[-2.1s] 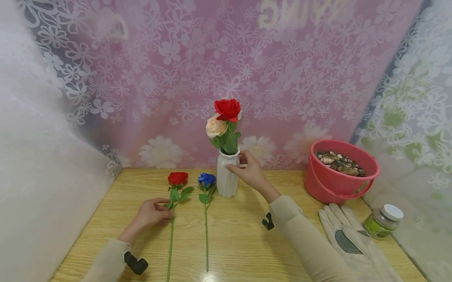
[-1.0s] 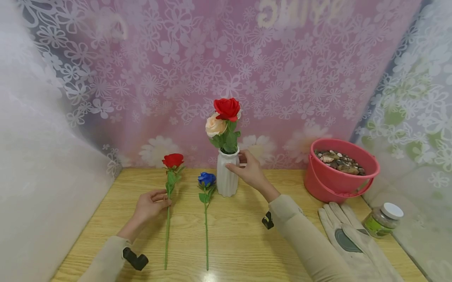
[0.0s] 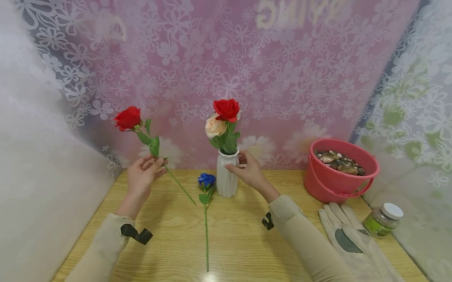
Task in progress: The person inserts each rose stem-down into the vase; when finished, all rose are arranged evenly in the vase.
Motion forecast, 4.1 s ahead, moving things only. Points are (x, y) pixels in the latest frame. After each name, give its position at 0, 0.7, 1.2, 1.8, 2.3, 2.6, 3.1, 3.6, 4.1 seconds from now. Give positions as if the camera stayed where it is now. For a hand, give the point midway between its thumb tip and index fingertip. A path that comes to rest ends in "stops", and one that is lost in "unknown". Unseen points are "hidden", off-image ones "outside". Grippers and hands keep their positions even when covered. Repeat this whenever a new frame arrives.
red rose: (130, 121) (115, 107) (110, 102) (135, 103) (151, 100) (162, 92) (164, 89) (193, 110) (206, 112)
left hand: (167, 156) (171, 134) (172, 124) (189, 127) (200, 128) (204, 126) (208, 125) (222, 141) (226, 145)

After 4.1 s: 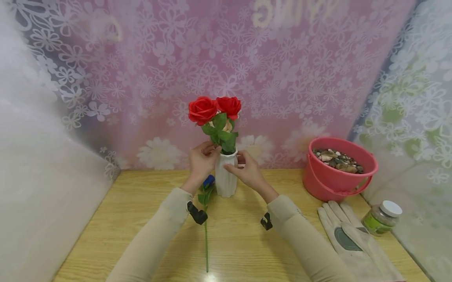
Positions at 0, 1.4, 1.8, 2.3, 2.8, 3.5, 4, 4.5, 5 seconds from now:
red rose: (203, 112) (219, 119) (221, 125) stops
left hand: (224, 145) (230, 146) (230, 148) (228, 143) (223, 144) (202, 179) (205, 198) (209, 202) (208, 204)

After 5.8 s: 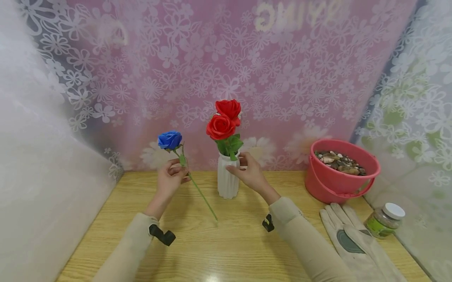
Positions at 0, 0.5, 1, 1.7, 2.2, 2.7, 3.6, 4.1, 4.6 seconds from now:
blue rose: (171, 142) (153, 125) (128, 119) (126, 119) (153, 118) (180, 117) (208, 125) (201, 128) (211, 138)
left hand: (190, 163) (183, 145) (171, 132) (171, 127) (192, 130) (209, 136) (224, 145) (220, 142) (227, 151)

